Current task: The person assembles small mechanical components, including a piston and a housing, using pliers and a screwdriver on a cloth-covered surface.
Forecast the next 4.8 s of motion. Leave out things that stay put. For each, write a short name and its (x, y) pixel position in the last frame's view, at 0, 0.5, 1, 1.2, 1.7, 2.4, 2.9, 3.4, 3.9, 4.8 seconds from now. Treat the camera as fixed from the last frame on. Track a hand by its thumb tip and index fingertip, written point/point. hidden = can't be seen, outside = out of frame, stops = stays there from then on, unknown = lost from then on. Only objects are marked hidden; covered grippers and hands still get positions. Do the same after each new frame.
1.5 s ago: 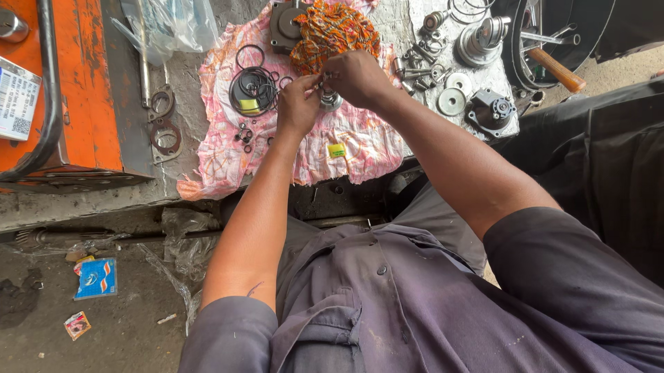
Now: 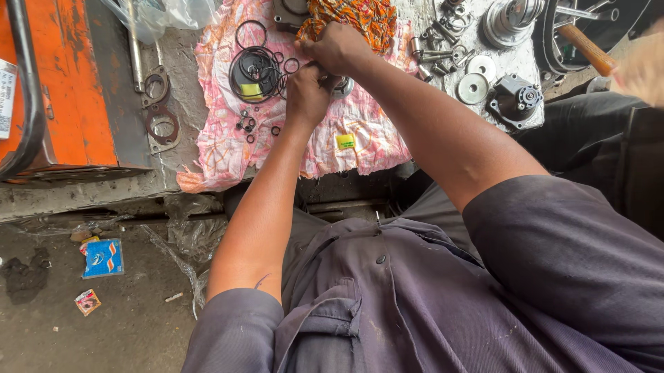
left hand: (340, 73)/(334, 70) (340, 70)/(335, 68) (339, 69)/(334, 64) (341, 72)/(336, 66) (338, 73)/(335, 66) (341, 65)/(332, 57) (338, 71)/(328, 55) (346, 74)/(333, 57) (345, 78)/(329, 54) (341, 74)/(322, 56)
right hand: (297, 45)/(329, 54) (299, 51)/(324, 57) (301, 54)/(320, 61) (306, 54)/(321, 61) (308, 46)/(325, 54) (304, 41)/(316, 48) (304, 36)/(318, 46) (305, 38)/(317, 50) (307, 37)/(320, 47) (306, 37)/(317, 44)

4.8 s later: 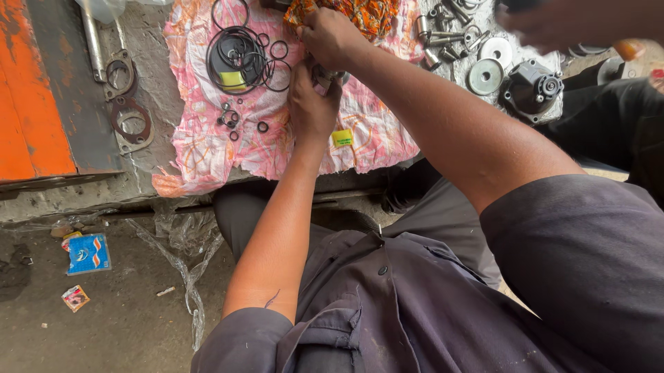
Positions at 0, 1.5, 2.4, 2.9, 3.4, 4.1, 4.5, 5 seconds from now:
red-handled pliers: hidden hidden hidden (193, 94) (336, 233) (297, 166) (300, 113) (309, 103)
left hand: (338, 76)/(317, 56) outside outside (201, 92)/(228, 85) (361, 235)/(339, 212) (297, 177)/(312, 146) (315, 140)/(287, 91) (319, 131)/(294, 85)
right hand: (298, 29)/(311, 36) (307, 39)/(311, 45) (324, 9)/outside (306, 34)/(311, 45) (306, 42)/(309, 52) stops

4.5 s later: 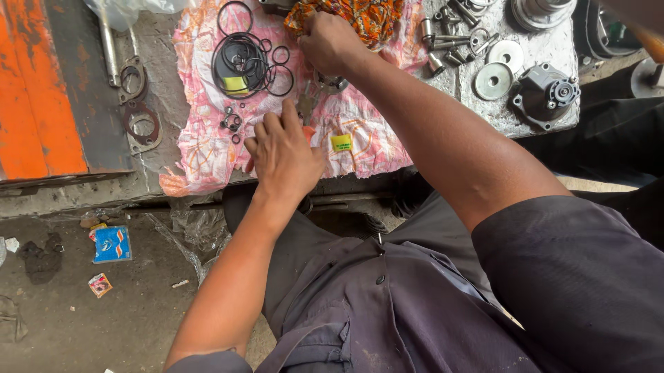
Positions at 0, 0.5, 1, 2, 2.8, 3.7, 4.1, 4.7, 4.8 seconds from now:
red-handled pliers: (299, 122) (309, 110) (311, 109) (310, 110) (304, 107) (312, 106) stops
left hand: (315, 150)/(284, 99) (320, 139)/(293, 91) (321, 140)/(293, 94) (313, 124)/(283, 93) (300, 122)/(274, 88) (310, 129)/(288, 86) (319, 135)/(293, 98) (330, 131)/(297, 102) (331, 130)/(297, 101)
right hand: (305, 39)/(311, 50) (305, 38)/(312, 53) (305, 39)/(313, 46) (302, 38)/(309, 54) (303, 37)/(305, 54) (304, 45)/(309, 47) (305, 48)/(309, 48) (308, 55)/(309, 48) (306, 48)/(309, 44)

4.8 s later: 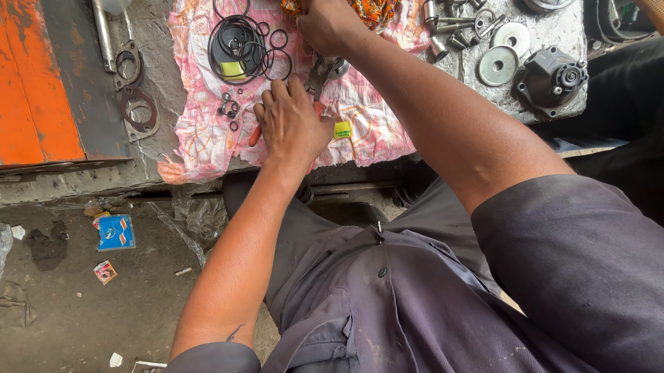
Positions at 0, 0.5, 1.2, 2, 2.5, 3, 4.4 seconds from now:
left hand: (331, 117)/(296, 87) (326, 119)/(295, 88) (317, 114)/(290, 75) (307, 113)/(284, 67) (299, 114)/(281, 64) (299, 106)/(282, 64) (318, 118)/(288, 71)

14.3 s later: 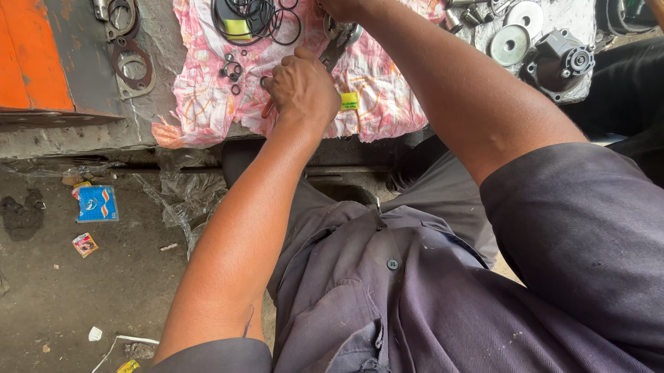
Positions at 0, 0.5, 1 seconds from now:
red-handled pliers: (326, 62) (280, 78) (304, 87)
left hand: (325, 90)/(296, 61) (295, 93)/(260, 82) (328, 78)/(310, 87)

